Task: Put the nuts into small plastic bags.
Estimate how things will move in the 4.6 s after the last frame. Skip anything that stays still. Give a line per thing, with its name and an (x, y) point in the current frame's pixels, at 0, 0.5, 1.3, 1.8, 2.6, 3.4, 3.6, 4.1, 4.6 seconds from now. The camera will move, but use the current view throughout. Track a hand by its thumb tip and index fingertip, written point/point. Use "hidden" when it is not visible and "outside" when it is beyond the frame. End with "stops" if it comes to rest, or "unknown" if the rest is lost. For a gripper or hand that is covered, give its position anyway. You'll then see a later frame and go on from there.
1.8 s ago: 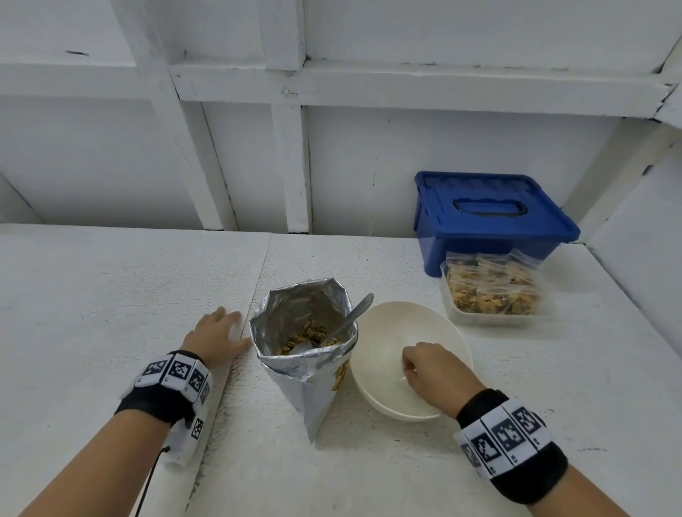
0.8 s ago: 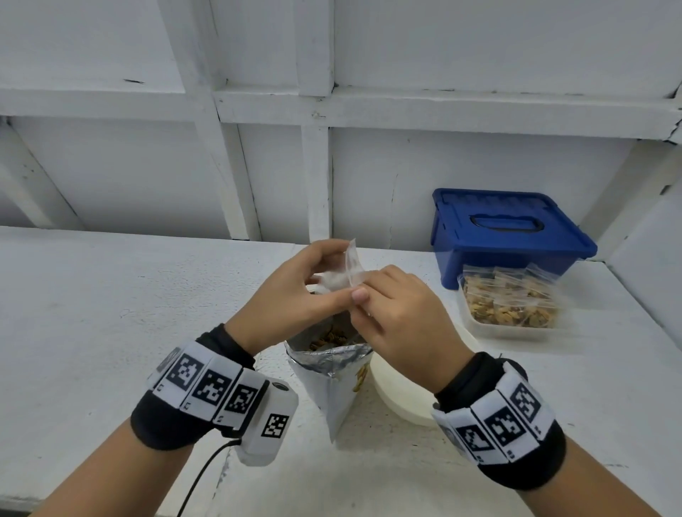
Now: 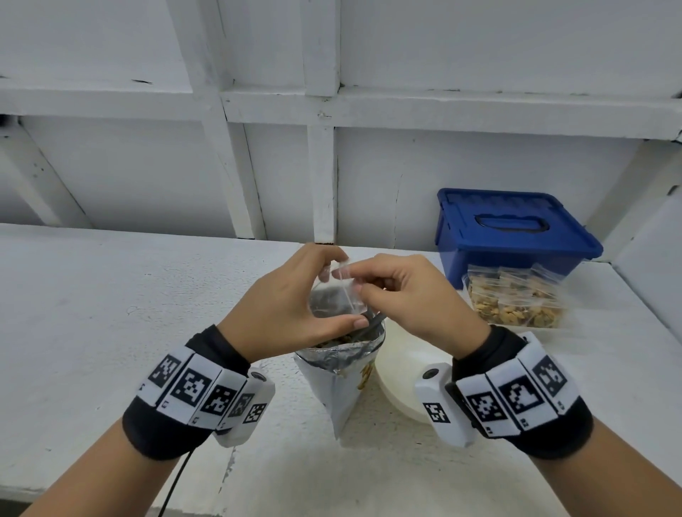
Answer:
metal spoon: (375, 321) (375, 321) (367, 317) (363, 315) (395, 283) (355, 262) (348, 254) (381, 270) (382, 287)
small clear zip bag: (335, 294) (284, 287) (296, 293) (298, 294) (304, 311) (319, 297) (319, 296) (289, 291) (297, 301)
left hand: (367, 323)/(353, 261) (314, 299)/(310, 272) (319, 299)/(319, 280) (318, 304)/(319, 271) (323, 334)/(324, 287) (348, 313)/(336, 271) (352, 312)/(331, 264) (323, 293)/(308, 267) (332, 304)/(323, 278)
right hand: (355, 281)/(332, 269) (380, 286)/(389, 266) (349, 293)/(349, 298) (389, 263)/(380, 282) (454, 236)/(437, 252) (390, 206)/(376, 223) (370, 205)/(359, 218) (406, 240)/(394, 237) (356, 295)/(350, 303)

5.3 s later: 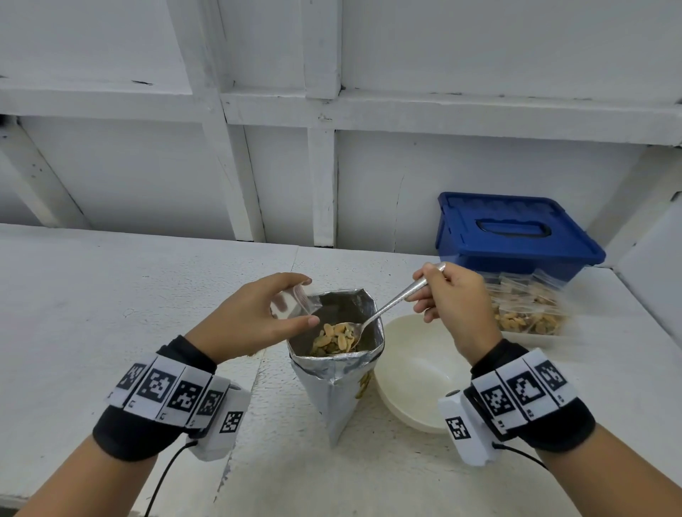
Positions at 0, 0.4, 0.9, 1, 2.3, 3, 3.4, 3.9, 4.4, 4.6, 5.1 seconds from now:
metal spoon: (382, 311) (405, 278) (367, 258) (367, 251) (370, 321) (398, 288) (385, 269) (379, 230) (365, 316) (353, 322) (353, 322)
small clear zip bag: (294, 304) (302, 310) (314, 299) (312, 297) (298, 308) (292, 312) (309, 305) (298, 298) (293, 272) (318, 265) (352, 272)
left hand: (319, 316)/(315, 276) (323, 329)/(324, 279) (347, 317)/(335, 273) (340, 309)/(332, 272) (330, 316)/(312, 271) (322, 329)/(312, 284) (339, 325)/(330, 276) (337, 300)/(320, 273) (311, 252)/(294, 233) (341, 241)/(306, 227) (341, 243)/(345, 247)
right hand: (428, 262)/(413, 277) (467, 234)/(447, 246) (408, 204)/(395, 218) (400, 199)/(385, 211) (396, 278)/(381, 294) (457, 244)/(437, 256) (436, 226)/(419, 238) (430, 170)/(412, 179) (363, 299)/(365, 304) (337, 293)/(347, 270) (362, 268)/(353, 257)

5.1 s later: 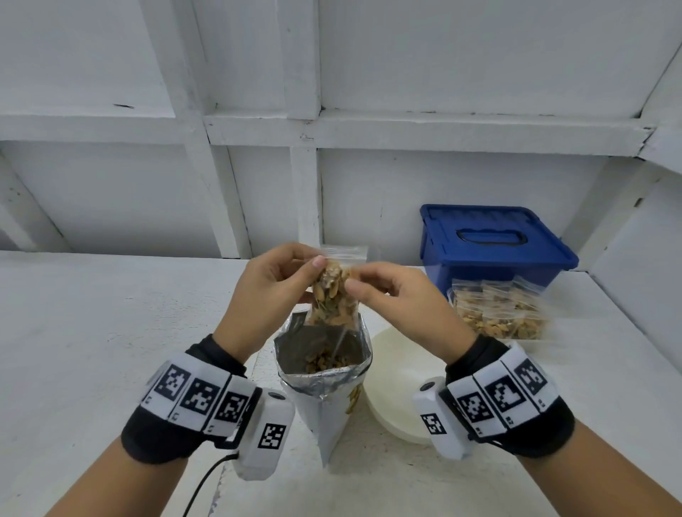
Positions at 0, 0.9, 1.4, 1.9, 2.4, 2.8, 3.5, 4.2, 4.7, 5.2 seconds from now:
small clear zip bag: (336, 288) (532, 282) (493, 305) hidden hidden hidden hidden hidden hidden hidden
small clear zip bag: hidden hidden hidden hidden hidden (408, 381) (385, 279) (327, 295) (311, 322) (276, 328)
left hand: (323, 261)/(328, 264) (259, 354)/(249, 329) (259, 366)/(252, 341) (265, 361)/(251, 354) (270, 363)/(255, 346) (266, 364)/(255, 336) (322, 278)/(319, 247) (352, 316)/(341, 278) (339, 344)/(329, 295) (297, 344)/(296, 305)
right hand: (346, 283)/(337, 273) (551, 275)/(544, 277) (498, 309)/(495, 307) (416, 363)/(412, 345) (414, 387)/(414, 392) (402, 388)/(413, 391) (387, 309)/(388, 316) (366, 287)/(356, 281) (335, 316)/(312, 309) (337, 306)/(341, 306)

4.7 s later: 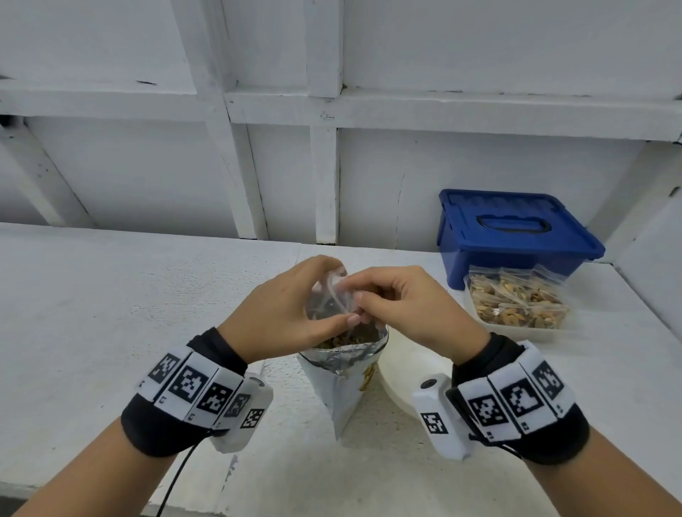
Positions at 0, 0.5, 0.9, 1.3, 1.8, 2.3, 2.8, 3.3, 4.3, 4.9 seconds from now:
metal spoon: (355, 312) (352, 310) (364, 297) (350, 317) (365, 310) (391, 286) (381, 284) (360, 234) (351, 316) (387, 296)
small clear zip bag: (330, 297) (296, 303) (300, 303) (301, 305) (298, 301) (308, 316) (319, 312) (305, 292) (300, 301) (299, 305)
left hand: (359, 319)/(349, 272) (316, 319)/(315, 283) (322, 321)/(318, 272) (327, 325)/(321, 274) (325, 323)/(310, 269) (333, 343)/(324, 290) (346, 334)/(334, 282) (332, 303)/(309, 264) (327, 310)/(312, 266) (322, 323)/(316, 280)
right hand: (354, 293)/(332, 285) (356, 285)/(359, 285) (362, 267)/(356, 260) (350, 286)/(345, 287) (390, 263)/(382, 271) (438, 246)/(429, 249) (426, 247)/(417, 247) (397, 181)/(386, 185) (358, 279)/(352, 284) (431, 251)/(421, 253)

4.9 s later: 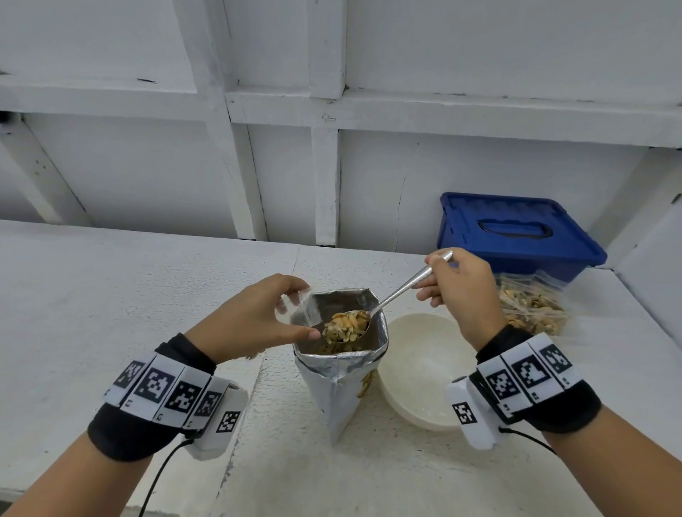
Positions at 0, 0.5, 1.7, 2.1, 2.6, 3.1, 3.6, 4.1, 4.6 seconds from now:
metal spoon: (387, 301) (384, 271) (347, 327) (360, 318) (387, 296) (383, 264) (353, 249) (398, 260) (364, 313)
small clear zip bag: (297, 309) (316, 306) (290, 309) (295, 307) (294, 306) (315, 299) (303, 298) (274, 290) (321, 271)
left hand: (321, 328)/(315, 284) (340, 328)/(329, 280) (322, 312)/(312, 287) (330, 312)/(316, 286) (319, 321)/(315, 281) (343, 318)/(327, 273) (333, 310)/(316, 275) (299, 277)/(291, 252) (337, 246)/(312, 231)
right hand: (432, 256)/(422, 258) (432, 225)/(420, 226) (346, 298)/(344, 298) (374, 270)/(369, 279) (433, 247)/(422, 251) (436, 212)/(424, 215) (391, 188)/(381, 196) (437, 207)/(428, 210) (352, 277)/(360, 263)

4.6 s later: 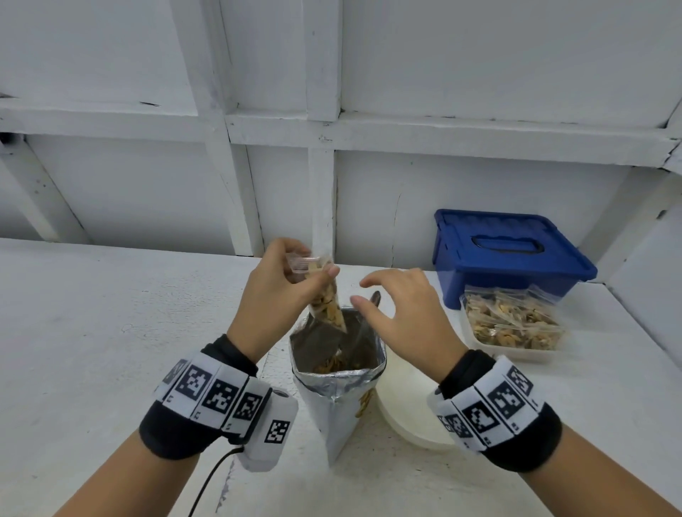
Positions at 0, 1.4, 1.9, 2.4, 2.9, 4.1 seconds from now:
small clear zip bag: (319, 290) (541, 306) (515, 307) (524, 313) stops
small clear zip bag: hidden hidden hidden hidden (443, 365) (334, 298)
left hand: (334, 265)/(310, 250) (271, 351)/(264, 327) (264, 359)/(263, 331) (279, 363)/(270, 341) (283, 348)/(274, 344) (366, 330)/(352, 272)
right hand: (349, 295)/(356, 281) (556, 298)/(553, 297) (508, 318)/(517, 300) (417, 417)/(413, 385) (428, 355)/(425, 357) (357, 286)/(343, 287)

